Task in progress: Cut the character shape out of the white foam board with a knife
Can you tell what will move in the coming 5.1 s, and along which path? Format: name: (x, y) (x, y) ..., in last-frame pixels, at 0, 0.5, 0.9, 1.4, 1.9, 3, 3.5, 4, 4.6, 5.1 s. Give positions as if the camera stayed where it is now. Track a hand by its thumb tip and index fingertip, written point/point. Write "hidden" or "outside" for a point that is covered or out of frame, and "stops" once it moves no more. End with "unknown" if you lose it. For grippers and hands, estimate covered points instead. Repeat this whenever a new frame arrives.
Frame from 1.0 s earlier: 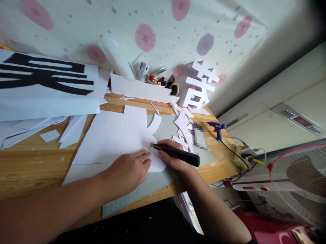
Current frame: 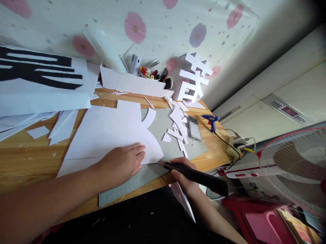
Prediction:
black utility knife: (195, 176) (188, 156) (171, 144) (165, 146) (163, 150) (171, 183) (180, 176) (165, 163) (166, 163) (174, 162)
small white foam offcut: hidden hidden hidden hidden hidden (152, 149) (152, 149) (150, 149) (159, 149) (168, 142)
left hand: (140, 162)/(142, 161) (133, 159)/(133, 155) (141, 156)/(141, 153) (135, 158)/(142, 152) (136, 157)/(141, 153) (138, 156)/(137, 159) (137, 153)/(138, 157) (137, 155)/(141, 153) (138, 155)/(142, 152) (137, 155)/(142, 150)
right hand: (170, 171)/(170, 164) (171, 152)/(167, 149) (153, 138)/(155, 132) (148, 139)/(150, 133) (147, 142)/(148, 137) (155, 168)/(153, 161) (164, 159)/(163, 148) (153, 155)/(154, 143) (161, 150)/(158, 142) (166, 143)/(173, 133)

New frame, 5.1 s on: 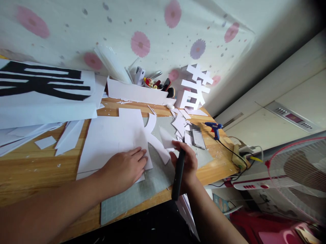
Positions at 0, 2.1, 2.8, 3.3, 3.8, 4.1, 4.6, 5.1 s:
white foam board sheet: (116, 140) (110, 69) (41, 75) (17, 58) (85, 69) (115, 77) (102, 78) (94, 76)
black utility knife: (179, 173) (236, 124) (170, 131) (143, 148) (151, 151) stops
left hand: (141, 165)/(146, 159) (129, 133)/(122, 124) (109, 114)/(102, 117) (109, 119)/(100, 126) (115, 122)/(110, 115) (126, 138)/(134, 131) (139, 143)/(131, 147) (137, 141)/(131, 149)
right hand: (171, 153)/(178, 143) (183, 99)/(199, 94) (151, 119)/(152, 109) (142, 132)/(137, 128) (152, 116)/(145, 125) (153, 116)/(148, 126) (148, 120)/(143, 130) (148, 121)/(142, 131)

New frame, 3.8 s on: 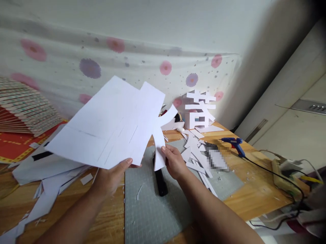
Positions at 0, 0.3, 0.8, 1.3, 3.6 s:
white foam board sheet: (115, 124) (132, 125) (124, 127) (120, 128) (126, 124)
left hand: (134, 156)/(131, 150) (142, 170)/(149, 161) (154, 172)/(148, 177) (152, 170)/(148, 179) (126, 172)/(144, 150)
right hand: (161, 146)/(158, 154) (162, 146)/(160, 154) (158, 151)/(156, 159) (158, 151)/(155, 160) (153, 156)/(148, 161)

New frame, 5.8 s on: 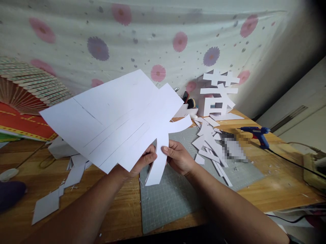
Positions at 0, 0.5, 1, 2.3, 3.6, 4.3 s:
white foam board sheet: (122, 122) (127, 116) (128, 117) (118, 107) (124, 110) (125, 109)
left hand: (156, 155)/(152, 164) (157, 154)/(154, 160) (158, 153)/(153, 163) (124, 128)/(121, 122) (132, 134)/(133, 134) (134, 136)/(133, 138)

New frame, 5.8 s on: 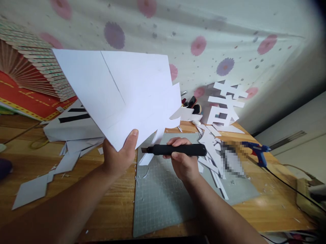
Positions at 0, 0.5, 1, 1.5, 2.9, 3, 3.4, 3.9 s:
white foam board sheet: (128, 97) (132, 97) (133, 98) (137, 102) (148, 112) stops
black utility knife: (175, 150) (178, 149) (181, 148) (182, 148) (189, 143) (188, 145) (191, 144) (192, 146)
left hand: (138, 130)/(134, 130) (139, 132)/(136, 132) (139, 133)/(136, 133) (140, 133)/(138, 136) (144, 136)/(143, 134) stops
right hand: (171, 154)/(176, 147) (174, 154)/(179, 146) (177, 153)/(181, 145) (176, 152)/(181, 146) (185, 148)/(188, 141) (183, 149)/(187, 142) (184, 147)/(188, 141) (181, 148)/(185, 143)

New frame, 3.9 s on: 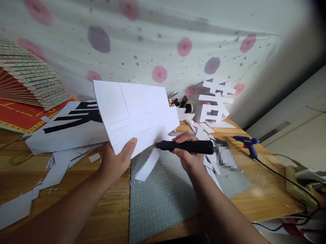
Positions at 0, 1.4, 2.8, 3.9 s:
white foam board sheet: (137, 117) (136, 116) (130, 112) (131, 114)
black utility knife: (184, 146) (186, 157) (193, 157) (194, 152)
left hand: (136, 140)/(135, 138) (136, 141)/(132, 134) (135, 139)/(131, 131) (140, 140)/(135, 130)
right hand: (173, 149)/(177, 144) (169, 160)/(175, 154) (175, 159)/(180, 153) (179, 153)/(183, 147)

